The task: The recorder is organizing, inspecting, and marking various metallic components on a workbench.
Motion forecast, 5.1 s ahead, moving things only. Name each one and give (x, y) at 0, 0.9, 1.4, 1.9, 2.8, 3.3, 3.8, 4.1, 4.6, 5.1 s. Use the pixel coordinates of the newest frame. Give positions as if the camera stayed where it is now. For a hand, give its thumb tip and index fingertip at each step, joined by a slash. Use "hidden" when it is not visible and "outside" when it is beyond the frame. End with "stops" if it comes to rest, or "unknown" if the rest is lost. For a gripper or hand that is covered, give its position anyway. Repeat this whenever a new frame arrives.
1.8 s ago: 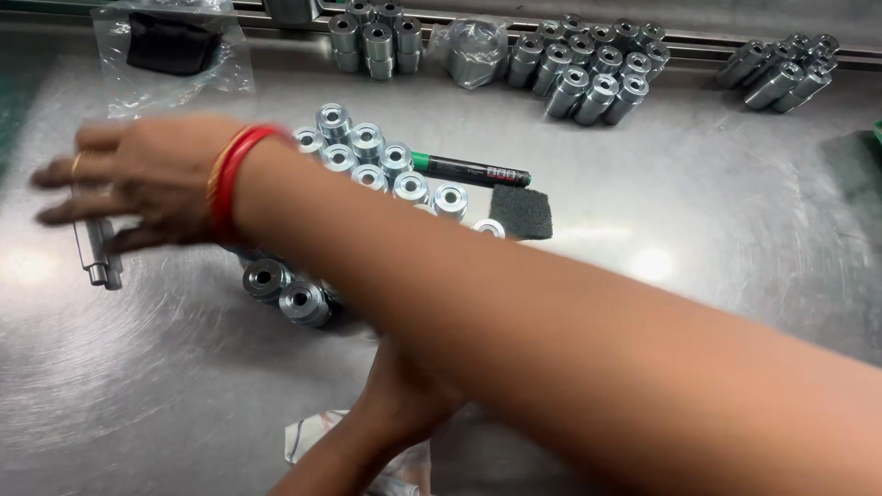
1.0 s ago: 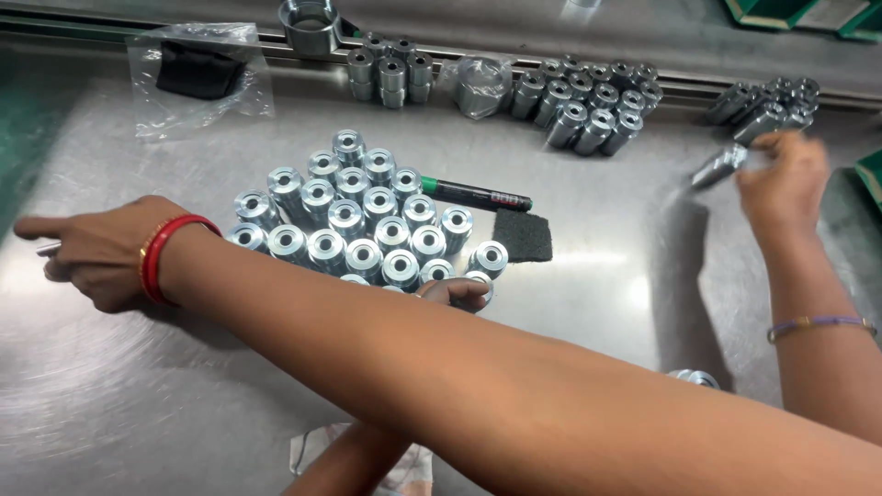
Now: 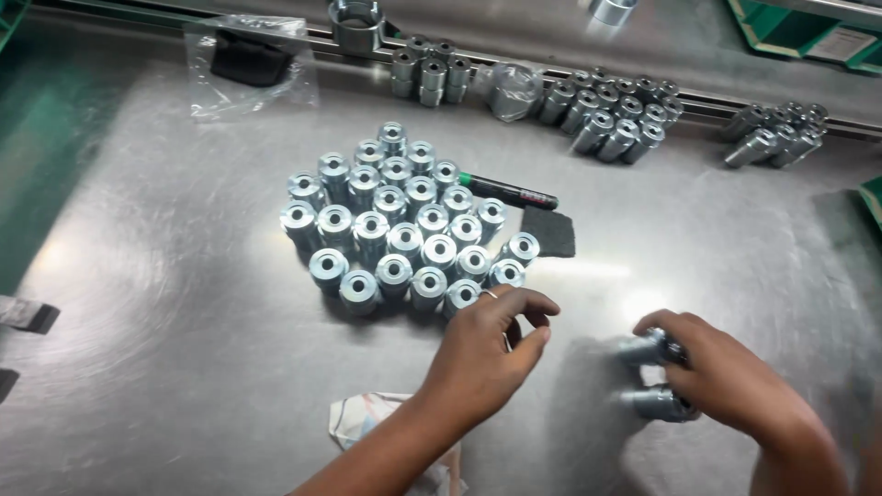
flat metal snap gauge: (22, 331) (22, 331) (22, 331) (22, 331) hidden hidden outside outside (112, 377) (148, 358)
stepped steel bushing: (648, 349) (563, 356) (573, 337) (548, 365) (497, 297) (497, 297) hidden hidden hidden hidden
stepped steel bushing: (659, 402) (659, 402) (659, 402) (656, 392) (588, 397) (561, 419) (487, 274) (203, 306) (169, 319) (119, 359)
left hand: (549, 334)/(555, 313) (554, 330)/(566, 326) (559, 364)/(563, 311) (553, 391)/(552, 352) (579, 440)/(582, 378) (528, 384)/(542, 419) (72, 360)/outside (119, 366)/(60, 348) (196, 389)/(150, 330) (248, 375)/(201, 353)
right hand: (674, 373)/(644, 341) (567, 310)/(548, 373) (590, 365)/(591, 319) (631, 393)/(662, 354) (604, 402)/(583, 385) (527, 430)/(545, 388) (510, 303)/(500, 239) (268, 289)/(263, 238) (244, 300)/(238, 265) (201, 306)/(187, 277)

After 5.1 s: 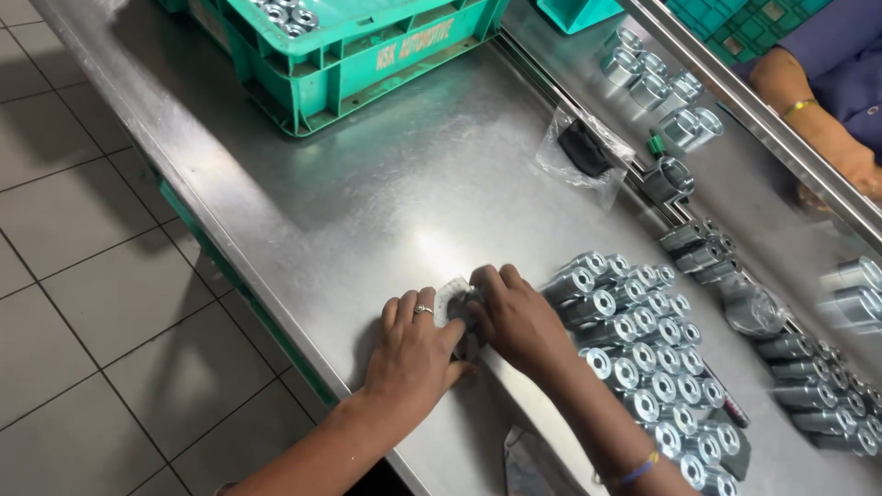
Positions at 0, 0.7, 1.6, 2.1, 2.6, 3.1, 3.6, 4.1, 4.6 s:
flat metal snap gauge: (452, 314) (480, 332) (493, 338) (502, 351) (494, 356) (497, 360) stops
stepped steel bushing: (466, 310) (475, 204) stops
stepped steel bushing: hidden (545, 283) (518, 215) stops
stepped steel bushing: hidden hidden (550, 300) (590, 221) stops
stepped steel bushing: hidden hidden hidden hidden (535, 339) (542, 243) stops
stepped steel bushing: hidden hidden hidden hidden hidden (615, 315) (547, 343) (561, 238) (561, 238)
stepped steel bushing: hidden hidden hidden hidden hidden hidden hidden (578, 357) (537, 340)
left hand: (466, 370)/(451, 328) (477, 380)/(474, 331) (477, 376)/(479, 339) (482, 381)/(484, 346) (477, 383)/(481, 344) (480, 395)/(481, 356) stops
right hand: (474, 299)/(481, 273) (535, 276)/(553, 259) (530, 297)/(525, 270) (526, 249)/(546, 209) (512, 311)/(516, 282) (561, 293)/(580, 257) (503, 332)/(509, 305) (550, 370)/(556, 326) (504, 328)/(511, 303)

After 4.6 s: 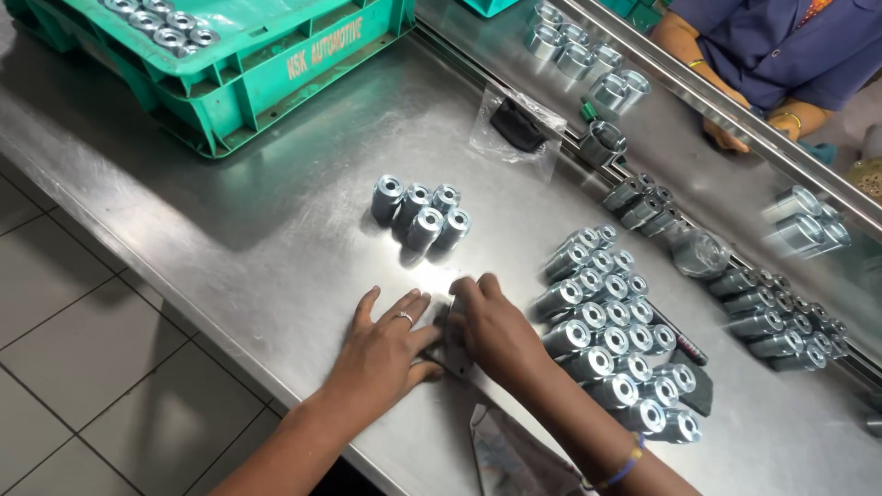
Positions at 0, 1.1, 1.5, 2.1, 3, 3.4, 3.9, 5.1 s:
flat metal snap gauge: (444, 344) (448, 351) (457, 370) (449, 356) (448, 350) (457, 368) (456, 363) (461, 368)
stepped steel bushing: (455, 320) (483, 185) stops
stepped steel bushing: hidden (488, 262) (472, 260) (424, 251) stops
stepped steel bushing: hidden hidden hidden (465, 335) (451, 243) stops
stepped steel bushing: hidden (548, 238) (548, 238) (548, 238) (492, 274) (489, 262) (475, 225) (475, 225)
stepped steel bushing: hidden hidden hidden hidden hidden hidden (512, 297) (471, 257)
left hand: (435, 381)/(434, 345) (441, 388)/(443, 349) (439, 395)/(442, 357) (440, 393)/(438, 357) (441, 385)/(439, 349) (442, 395)/(441, 358) (445, 398)/(442, 363) (445, 403)/(448, 368)
right hand: (453, 314)/(457, 289) (490, 272)/(493, 253) (457, 273)/(474, 240) (464, 332)/(470, 307) (481, 284)/(491, 266) (477, 271)/(499, 259) (501, 331)/(514, 288) (515, 310)/(511, 274)

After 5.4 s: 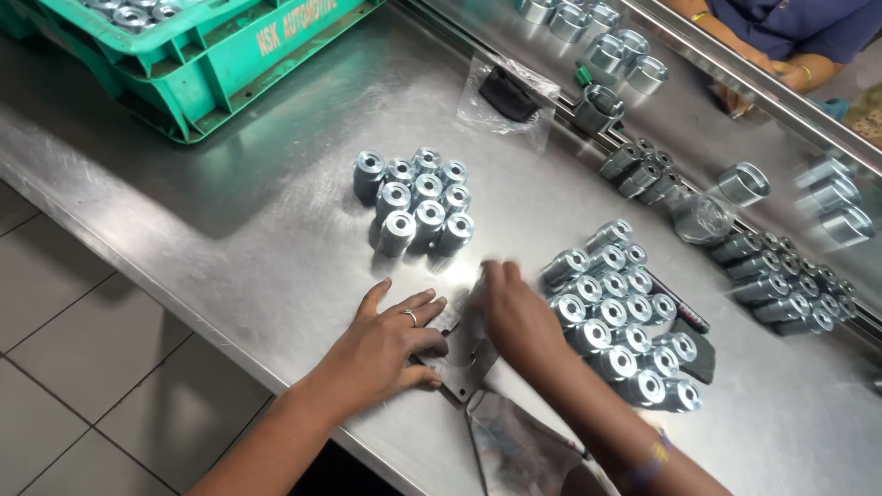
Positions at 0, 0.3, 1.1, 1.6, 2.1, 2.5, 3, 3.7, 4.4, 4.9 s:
flat metal snap gauge: (456, 358) (454, 357) (444, 335) (465, 370) (461, 358) (459, 352) (452, 351) (462, 369) (462, 371) (464, 388)
stepped steel bushing: (478, 296) (475, 219) (475, 219) (475, 219) hidden hidden hidden hidden hidden hidden
stepped steel bushing: (562, 269) (557, 268) (459, 300) (481, 229) (440, 205) (440, 205) (440, 205) (440, 205) (440, 205) hidden
stepped steel bushing: hidden hidden (611, 237) (611, 237) (597, 244) (469, 301) (463, 325) (477, 213) stops
stepped steel bushing: hidden hidden hidden hidden hidden hidden (565, 315) (540, 329) (467, 338) (455, 251)
left hand: (438, 387)/(440, 354) (441, 388)/(445, 352) (435, 365)/(435, 329) (442, 402)/(445, 368) (446, 393)/(446, 357) (442, 381)/(443, 343) (441, 385)/(441, 346) (444, 404)/(445, 368) (445, 397)/(445, 357) (441, 418)/(449, 376)
right hand: (477, 298)/(487, 269) (539, 265)/(551, 235) (458, 303)/(476, 284) (475, 244)/(496, 199) (584, 235)/(614, 228) (477, 293)/(476, 274) (466, 317)/(469, 293) (553, 339)/(536, 292) (481, 339)/(480, 308) (454, 271)/(483, 223)

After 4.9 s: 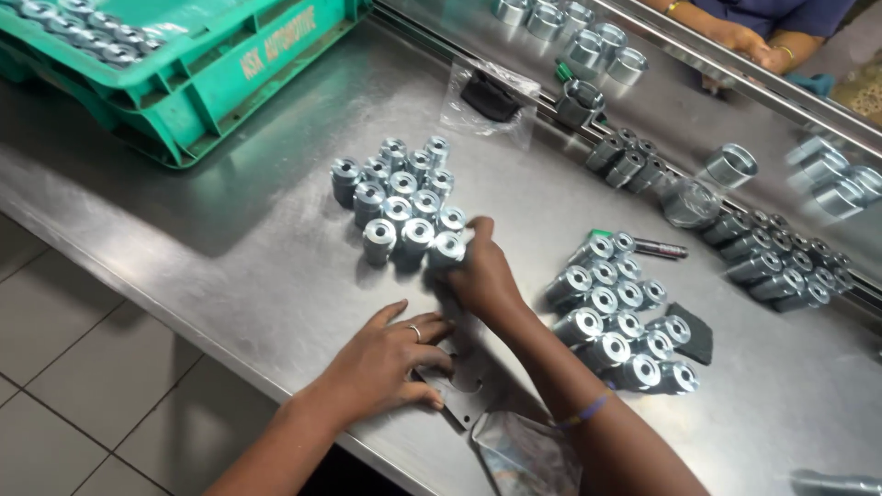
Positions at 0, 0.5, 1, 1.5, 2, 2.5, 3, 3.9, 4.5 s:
flat metal snap gauge: (462, 386) (480, 367) (505, 380) (487, 348) (496, 368) (497, 358) (496, 360) (493, 365) (502, 373)
stepped steel bushing: (566, 287) (543, 300) (513, 257) (475, 238) stops
stepped steel bushing: hidden hidden (589, 256) (566, 263) (515, 248) (485, 206) stops
stepped steel bushing: hidden hidden hidden hidden (616, 254) (589, 244) (502, 327) (499, 231) (499, 231)
stepped steel bushing: hidden hidden hidden hidden hidden (581, 279) (581, 279) (496, 337) (428, 267)
stepped steel bushing: hidden hidden hidden hidden hidden hidden hidden (583, 326) (562, 331)
left hand: (441, 417)/(447, 375) (468, 403)/(469, 369) (483, 402)/(482, 371) (484, 382)/(482, 349) (485, 392)/(483, 360) (488, 391)/(487, 354) (482, 381)/(478, 349) (481, 381)/(477, 347) (487, 404)/(489, 371)
right hand: (447, 274)/(471, 225) (534, 315)/(540, 281) (498, 269)/(514, 243) (571, 265)/(561, 242) (503, 257)/(514, 228) (579, 246)/(588, 238) (501, 327)/(502, 305) (496, 330)/(499, 306) (567, 362)/(550, 311)

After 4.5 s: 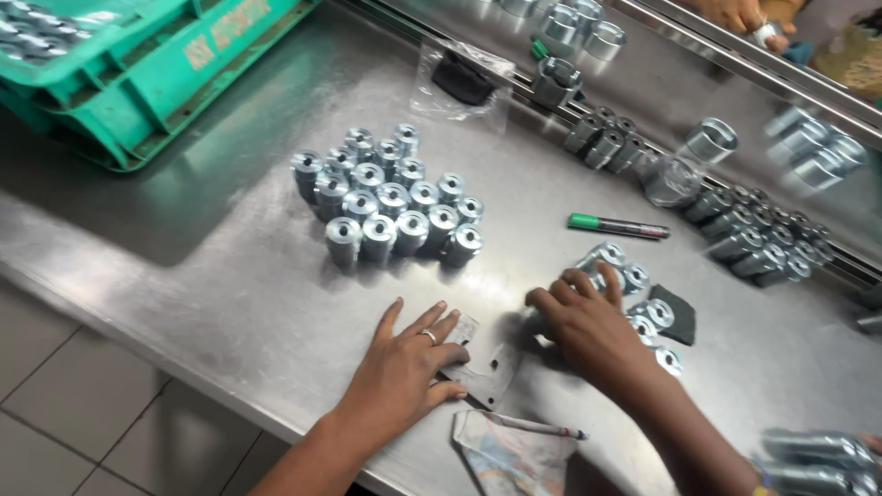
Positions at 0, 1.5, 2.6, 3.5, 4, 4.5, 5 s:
flat metal snap gauge: (480, 366) (482, 387) (479, 374) (490, 372) (490, 379) (487, 376) (493, 384)
stepped steel bushing: (540, 320) (407, 214) hidden hidden hidden hidden hidden
stepped steel bushing: hidden (568, 295) (476, 342) (444, 269) stops
stepped steel bushing: hidden hidden (576, 335) (509, 325) (460, 244) stops
stepped steel bushing: hidden hidden (605, 257) (605, 257) (605, 257) (496, 330) (495, 346)
right hand: (547, 351)/(527, 299) (387, 236)/(428, 183) (491, 329)/(487, 307) (505, 333)/(512, 306) (514, 258)/(518, 216) (503, 327)/(499, 300) (493, 356)/(496, 327)

